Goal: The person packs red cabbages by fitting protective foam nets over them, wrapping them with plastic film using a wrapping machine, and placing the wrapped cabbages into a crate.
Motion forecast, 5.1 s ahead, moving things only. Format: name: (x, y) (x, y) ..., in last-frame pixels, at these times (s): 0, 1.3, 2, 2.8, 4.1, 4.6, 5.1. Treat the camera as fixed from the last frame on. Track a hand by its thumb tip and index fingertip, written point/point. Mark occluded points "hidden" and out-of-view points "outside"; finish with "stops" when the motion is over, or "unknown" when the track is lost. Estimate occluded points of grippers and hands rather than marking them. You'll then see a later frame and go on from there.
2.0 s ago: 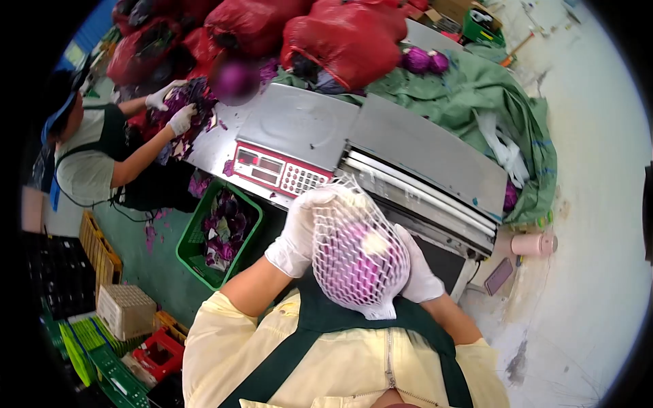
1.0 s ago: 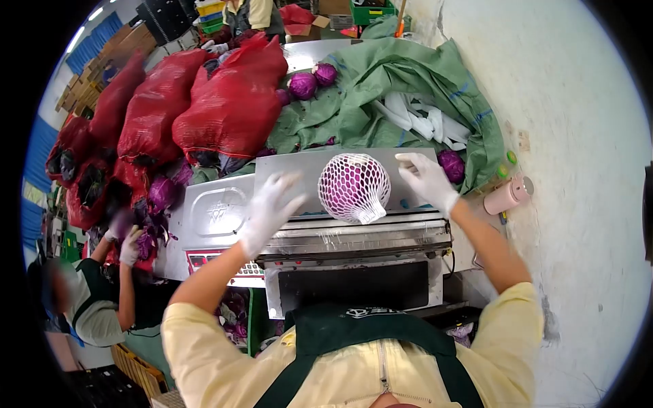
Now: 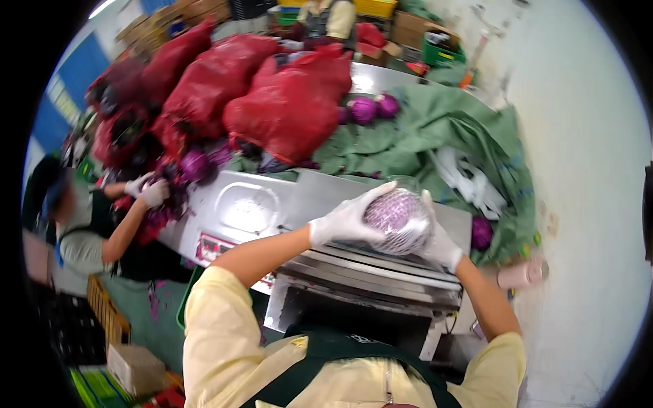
red cabbage in white foam net: (396, 220) (357, 359) (331, 389) outside hidden hidden hidden
red cabbage with pale stem: (197, 165) (197, 165) (197, 165) hidden hidden (200, 161) (228, 200)
clear plastic film sheet: (396, 214) (356, 362) (338, 394) outside hidden hidden hidden
left hand: (384, 240)/(391, 190) (316, 341)/(323, 350) (339, 353)/(362, 363) outside/(401, 403) (208, 171)/(189, 145) (189, 156)/(185, 156) (236, 212)/(202, 195)
right hand: (408, 245)/(422, 197) (388, 368)/(388, 365) (393, 370)/(384, 361) outside (442, 354)/(439, 346) (443, 354)/(440, 344) (453, 350)/(451, 343)

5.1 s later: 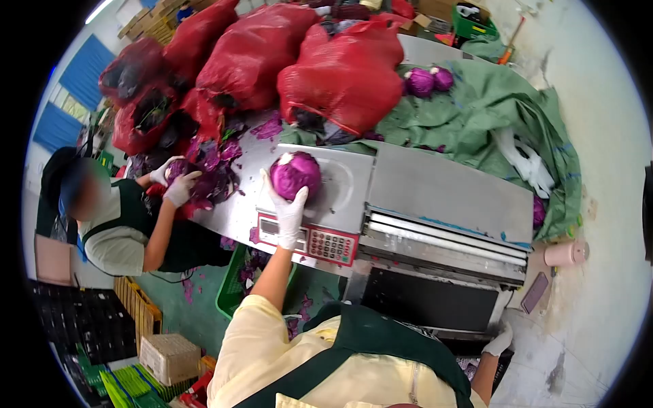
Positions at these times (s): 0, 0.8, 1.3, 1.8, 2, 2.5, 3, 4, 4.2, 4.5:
red cabbage with pale stem: (295, 175) (302, 181) (299, 181) (299, 181) (299, 181) (299, 181) (313, 186) (399, 322) (459, 311) (501, 211)
white foam net sleeve: hidden (536, 173) (497, 231) (433, 300) (421, 295) (380, 270) (310, 170) (400, 322) (456, 310) (497, 211)
left hand: (308, 189)/(264, 171) (313, 204)/(273, 176) (450, 217)/(444, 192) (414, 275)/(417, 265) (393, 267)/(395, 262) (334, 268)/(341, 265) (277, 188)/(277, 187) (368, 282)/(397, 276) (421, 273)/(434, 249) (504, 193)/(506, 172)
right hand: (507, 324)/(504, 318) (534, 169)/(536, 172) (514, 221)/(511, 227) (427, 274)/(415, 273) (405, 267)/(391, 254) (362, 214)/(357, 217) (322, 162)/(317, 164) (426, 299)/(409, 294) (500, 273)/(472, 268) (539, 183)/(514, 176)

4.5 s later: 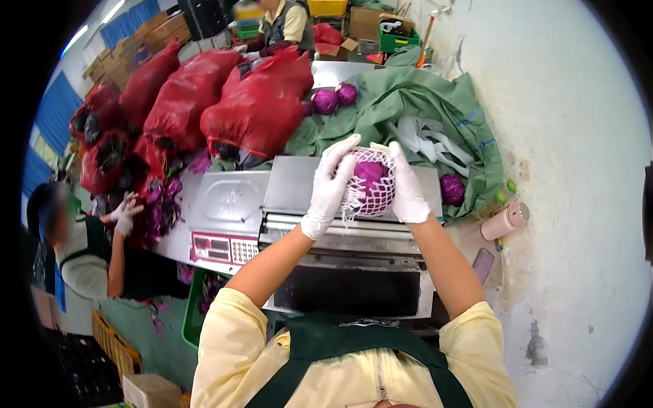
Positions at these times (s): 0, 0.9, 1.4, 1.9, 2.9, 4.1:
clear plastic film sheet: hidden (355, 234) (356, 240) (363, 164) (359, 336) (204, 306)
left hand: (349, 161)/(353, 144) (313, 207)/(321, 193) (304, 229)/(311, 226) (338, 185)/(333, 135) (324, 376)/(305, 344) (200, 308)/(180, 302)
right hand: (396, 144)/(372, 147) (409, 226)/(402, 209) (408, 243)/(409, 243) (409, 157)/(403, 141) (515, 386)/(482, 392) (350, 209)/(365, 159)

